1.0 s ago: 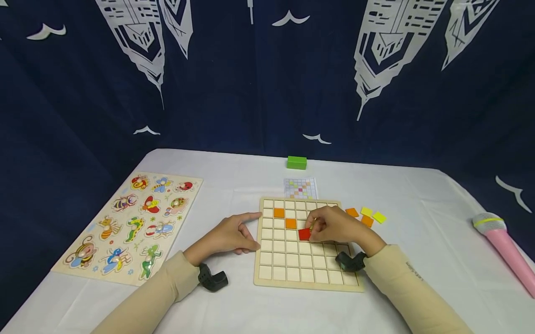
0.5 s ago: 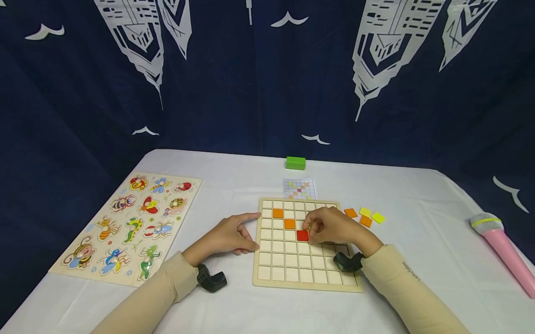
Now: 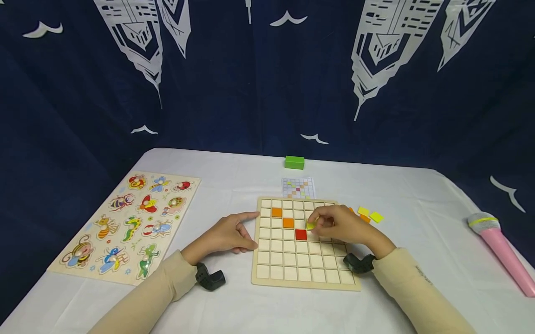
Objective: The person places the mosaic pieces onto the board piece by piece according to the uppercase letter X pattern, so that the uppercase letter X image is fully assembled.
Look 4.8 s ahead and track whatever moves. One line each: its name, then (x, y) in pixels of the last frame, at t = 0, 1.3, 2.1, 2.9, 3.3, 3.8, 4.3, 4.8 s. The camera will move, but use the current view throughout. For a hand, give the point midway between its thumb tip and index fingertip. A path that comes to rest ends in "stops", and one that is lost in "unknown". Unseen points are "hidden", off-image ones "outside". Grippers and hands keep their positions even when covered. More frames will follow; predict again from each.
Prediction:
yellow square tile: (376, 217) (376, 217) (376, 217) (376, 215) (370, 211) (358, 209) (343, 212) (329, 214)
right hand: (318, 230) (368, 202) (385, 211) (385, 216) (378, 214) (368, 212) (354, 214) (341, 216)

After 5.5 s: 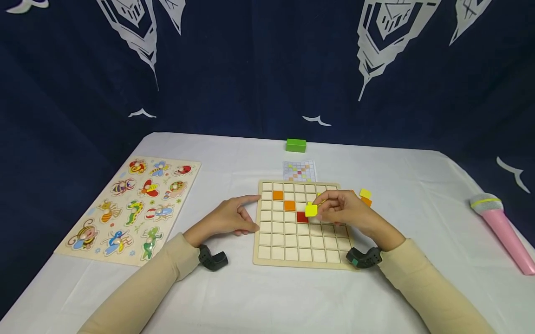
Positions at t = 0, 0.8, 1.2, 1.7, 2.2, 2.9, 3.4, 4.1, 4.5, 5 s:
yellow square tile: (311, 211) (295, 223) (290, 227) stops
right hand: (323, 212) (304, 225) (300, 229) (300, 229) (308, 222) (344, 198) (369, 189) (372, 201) stops

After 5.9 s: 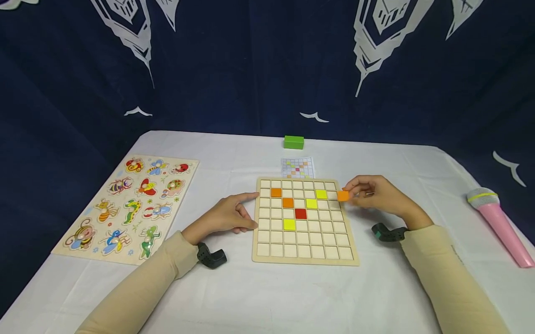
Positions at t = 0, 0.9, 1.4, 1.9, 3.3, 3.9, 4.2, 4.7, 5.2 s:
orange square tile: (343, 196) (321, 217) (316, 225) stops
right hand: (353, 197) (332, 219) (326, 227) (324, 227) (354, 186) (370, 184) (373, 190) (372, 192) (363, 187)

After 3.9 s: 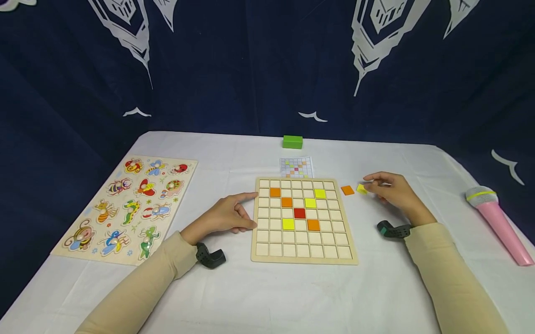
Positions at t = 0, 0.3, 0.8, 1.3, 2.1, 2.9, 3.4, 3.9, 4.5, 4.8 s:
yellow square tile: (361, 188) (361, 188) (361, 188) (353, 185) (324, 196) (298, 224) (282, 234) (275, 236) stops
right hand: (369, 183) (371, 189) (371, 191) (362, 187) (335, 200) (308, 226) (293, 235) (286, 238) (289, 229) (305, 217)

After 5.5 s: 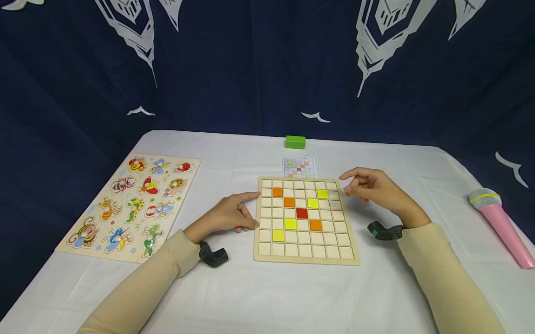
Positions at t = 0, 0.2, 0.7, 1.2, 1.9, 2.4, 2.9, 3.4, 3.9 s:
orange square tile: (350, 191) (350, 191) (350, 191) (349, 191) (349, 193) (348, 196) (341, 211) (336, 229) (332, 237)
right hand: (349, 185) (356, 183) (363, 182) (359, 188) (359, 193) (357, 198) (350, 214) (346, 233) (343, 241)

